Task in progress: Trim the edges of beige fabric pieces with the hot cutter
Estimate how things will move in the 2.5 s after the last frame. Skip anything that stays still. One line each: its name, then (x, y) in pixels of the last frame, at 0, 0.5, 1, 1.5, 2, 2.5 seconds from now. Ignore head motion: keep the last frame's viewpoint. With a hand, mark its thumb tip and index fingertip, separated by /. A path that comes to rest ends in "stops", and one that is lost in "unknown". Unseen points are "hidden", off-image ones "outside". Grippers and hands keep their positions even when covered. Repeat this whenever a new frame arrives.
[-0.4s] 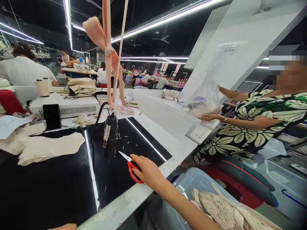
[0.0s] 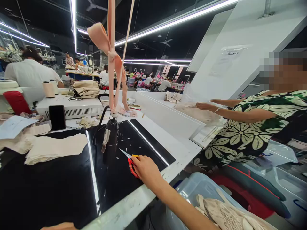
beige fabric piece: hidden hidden (52, 216) (55, 146) (65, 144) (66, 144)

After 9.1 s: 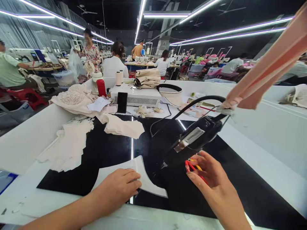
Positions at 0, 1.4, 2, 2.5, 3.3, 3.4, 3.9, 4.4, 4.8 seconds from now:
black handheld hot cutter: (192, 139) (178, 134) (176, 136) (174, 136) stops
beige fabric piece: (129, 178) (131, 188) (130, 189) (128, 192) stops
left hand: (139, 188)/(141, 186) (146, 179)/(144, 185) (145, 179)/(144, 184) (141, 183)/(145, 182) (142, 179)/(145, 180) (141, 179)/(146, 179) (141, 179)/(146, 177) stops
right hand: (188, 168)/(193, 150) (166, 138)/(171, 126) (162, 140)/(167, 128) (161, 140)/(165, 130) (158, 141)/(163, 130) stops

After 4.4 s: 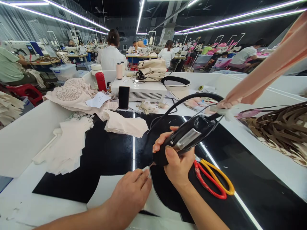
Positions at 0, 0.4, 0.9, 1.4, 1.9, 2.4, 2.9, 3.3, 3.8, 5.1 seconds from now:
black handheld hot cutter: (184, 139) (183, 139) (180, 141) (183, 139) (192, 140) (260, 183) (259, 192) (244, 180) (239, 176) (249, 188)
beige fabric piece: (131, 194) (131, 194) (131, 194) (132, 194) (129, 191) (118, 182) (117, 181) (117, 181) (117, 181) (119, 178)
left hand: (143, 181)/(149, 176) (143, 180)/(149, 177) (144, 181)/(148, 177) (144, 182)/(149, 178) (140, 178)/(147, 177) (158, 196)/(161, 195) (157, 198)/(160, 200) (162, 200)/(161, 197) (162, 200)/(160, 196) (151, 188)/(149, 189)
right hand: (164, 143)/(171, 131) (164, 143)/(170, 130) (161, 145)/(167, 132) (163, 145)/(169, 130) (169, 144)/(176, 130) (225, 193)/(220, 160) (221, 200)/(217, 166) (210, 186)/(210, 159) (206, 181)/(207, 157) (212, 193)/(213, 163)

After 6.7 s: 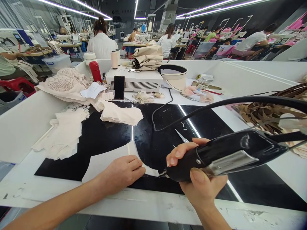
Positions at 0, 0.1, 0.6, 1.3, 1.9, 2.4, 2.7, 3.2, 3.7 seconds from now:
black handheld hot cutter: (222, 157) (220, 155) (198, 143) (208, 147) (204, 151) (213, 155) (212, 152) (210, 141) (192, 135)
beige fabric piece: (116, 162) (116, 162) (117, 163) (117, 163) (117, 163) (116, 163) (115, 163) (129, 163) (124, 179)
left hand: (139, 168)/(143, 173) (140, 169)/(143, 172) (141, 169)/(143, 172) (140, 169)/(143, 173) (141, 169)/(144, 172) (140, 168)/(144, 172) (140, 169)/(143, 170) (129, 168)/(133, 169) (141, 167)/(145, 159)
right hand: (191, 165)/(194, 140) (190, 164)/(194, 139) (172, 151)/(179, 132) (180, 150)/(188, 134) (173, 158)/(180, 138) (185, 159)/(192, 140) (182, 157)/(189, 138) (183, 145)/(189, 130) (171, 141)/(177, 127)

